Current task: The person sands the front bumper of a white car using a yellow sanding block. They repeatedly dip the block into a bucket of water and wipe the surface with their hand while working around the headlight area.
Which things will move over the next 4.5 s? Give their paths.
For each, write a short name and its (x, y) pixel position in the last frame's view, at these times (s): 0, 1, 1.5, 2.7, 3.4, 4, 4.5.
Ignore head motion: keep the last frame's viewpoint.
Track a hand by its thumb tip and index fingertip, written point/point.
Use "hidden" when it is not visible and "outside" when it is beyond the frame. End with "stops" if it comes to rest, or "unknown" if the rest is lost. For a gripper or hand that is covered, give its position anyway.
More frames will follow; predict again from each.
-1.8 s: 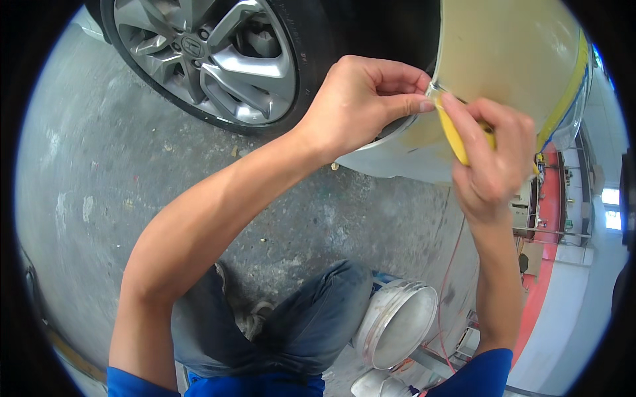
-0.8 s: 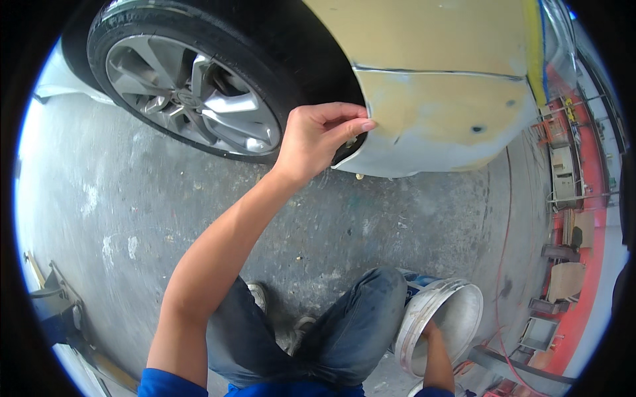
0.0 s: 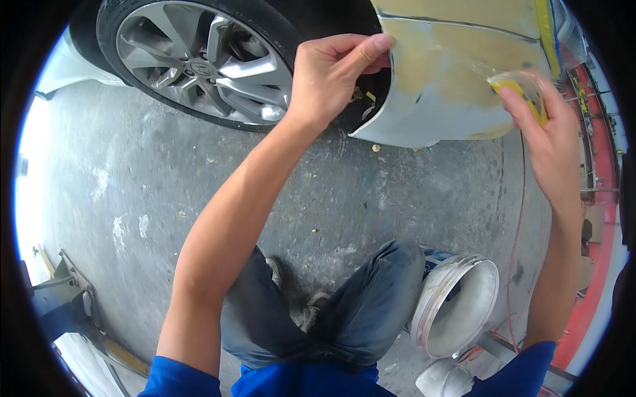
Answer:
yellow sandpaper disc: (519, 94) (475, 223) (470, 221) (461, 313) (517, 108) (487, 103) (433, 100)
left hand: (389, 43)/(389, 48) (429, 82)/(484, 64) (477, 117)/(514, 70) (358, 126)/(398, 80) (371, 88)/(367, 62) (371, 28)/(361, 31) (359, 35)/(362, 35)
right hand: (504, 93)/(505, 86) (473, 221)/(479, 221) (470, 220)/(475, 219) (445, 298)/(444, 301) (518, 54)/(510, 56) (519, 51)/(505, 58) (467, 41)/(458, 47)

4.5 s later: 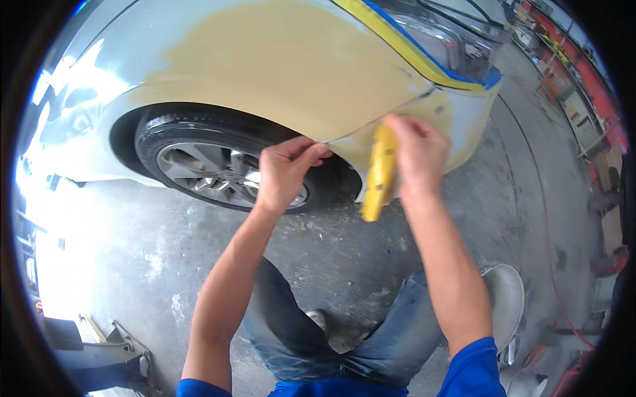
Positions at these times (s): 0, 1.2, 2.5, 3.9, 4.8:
yellow sandpaper disc: (380, 171) (321, 179) (397, 200) (409, 205) (484, 187)
left hand: (323, 145)/(327, 140) (317, 153)/(323, 145) (392, 206)/(387, 191) (399, 212)/(404, 191) (473, 199)/(469, 185)
right hand: (389, 116)/(388, 121) (346, 141)/(347, 147) (407, 191)/(407, 186) (456, 241)/(450, 233) (473, 224)/(483, 206)

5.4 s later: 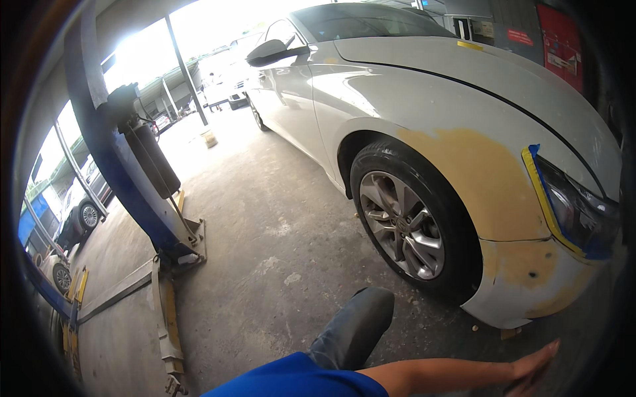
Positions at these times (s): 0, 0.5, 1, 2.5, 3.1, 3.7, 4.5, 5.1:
yellow sandpaper disc: (546, 360) (547, 368) (523, 367) hidden hidden (515, 388) (563, 289) (562, 276)
dark gray sanding block: hidden hidden (536, 365) hidden hidden (514, 394) (578, 286) (578, 275)
left hand: (549, 363)/(550, 359) (548, 361)/(558, 345) (540, 336)/(551, 354) (551, 291)/(566, 283) (551, 297)/(569, 289) (509, 288)/(535, 283) (528, 203)/(568, 185) (529, 203)/(564, 182)
right hand: (521, 362)/(539, 354) (528, 365)/(547, 357) (525, 366)/(553, 357) outside (529, 389)/(547, 375) (510, 394)/(526, 388) (565, 286)/(576, 282) (568, 277)/(578, 273)

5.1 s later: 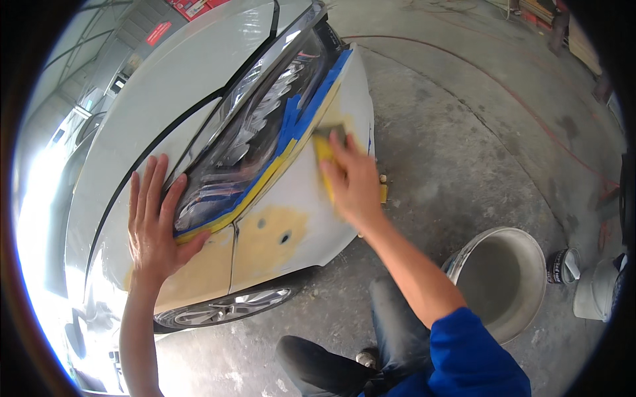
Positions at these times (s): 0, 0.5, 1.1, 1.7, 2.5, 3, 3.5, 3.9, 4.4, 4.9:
yellow sandpaper disc: (325, 161) (337, 135) (329, 121) (337, 115) (338, 129) (367, 113) (346, 142) (365, 119) stops
dark gray sanding block: (333, 139) (344, 113) (339, 122) (347, 110) (348, 124) (373, 121) (357, 131) (372, 125) stops
right hand: (329, 154)/(336, 129) (337, 131)/(346, 107) (326, 121)/(349, 105) (338, 115)/(357, 99) (341, 127)/(356, 111) (358, 113)/(370, 105) (351, 129)/(363, 113) (362, 119)/(373, 107) (353, 127)/(364, 112) (359, 120)/(370, 108)

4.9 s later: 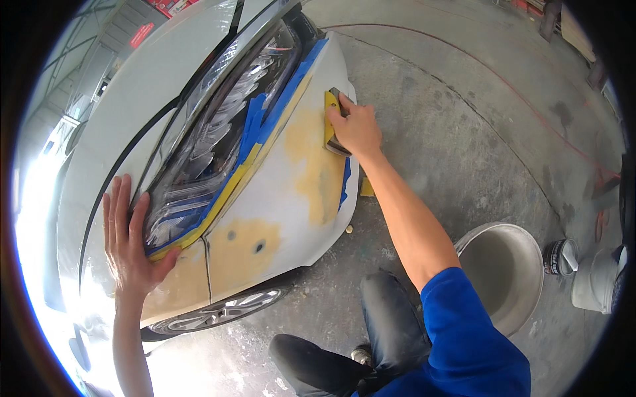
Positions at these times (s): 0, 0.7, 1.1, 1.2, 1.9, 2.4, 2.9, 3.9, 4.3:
yellow sandpaper disc: (331, 115) (315, 153) (291, 149) (295, 159) (296, 209) (301, 125) (320, 116) (302, 119) (301, 115)
dark gray sanding block: (339, 119) (318, 133) (299, 129) (304, 138) (298, 184) (307, 104) (330, 119) (315, 117) (312, 121)
right hand: (324, 119)/(336, 104) (314, 152)/(317, 124) (295, 166)/(295, 132) (301, 176)/(298, 143) (302, 206)/(291, 177) (296, 137)/(305, 106) (312, 126)/(330, 110) (294, 115)/(323, 97) (300, 110)/(328, 95)

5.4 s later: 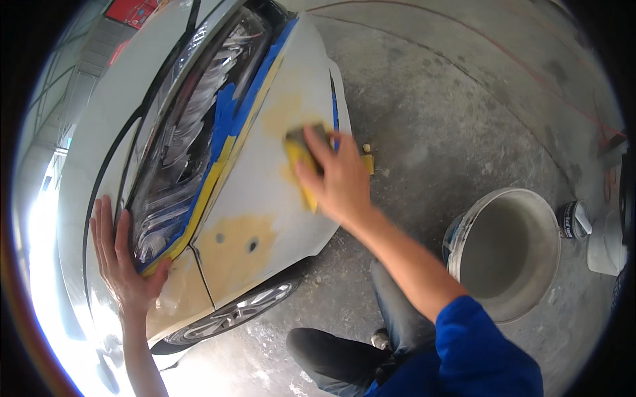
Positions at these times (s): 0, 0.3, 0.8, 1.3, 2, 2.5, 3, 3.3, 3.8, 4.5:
yellow sandpaper disc: (299, 167) (314, 165) (329, 117) (332, 122) (327, 104) (294, 209) (292, 163) (326, 221) (298, 184) (290, 150)
dark gray sanding block: (309, 149) (323, 147) (335, 105) (340, 113) (336, 99) (306, 187) (303, 147) (333, 201) (311, 169) (302, 137)
right hand: (297, 158)/(308, 124) (315, 147)/(325, 119) (326, 118)/(337, 97) (326, 128)/(337, 106) (320, 115)/(331, 90) (293, 199)/(302, 158) (287, 168)/(297, 131) (317, 217)/(324, 187) (297, 196)/(307, 160) (287, 162)/(301, 120)

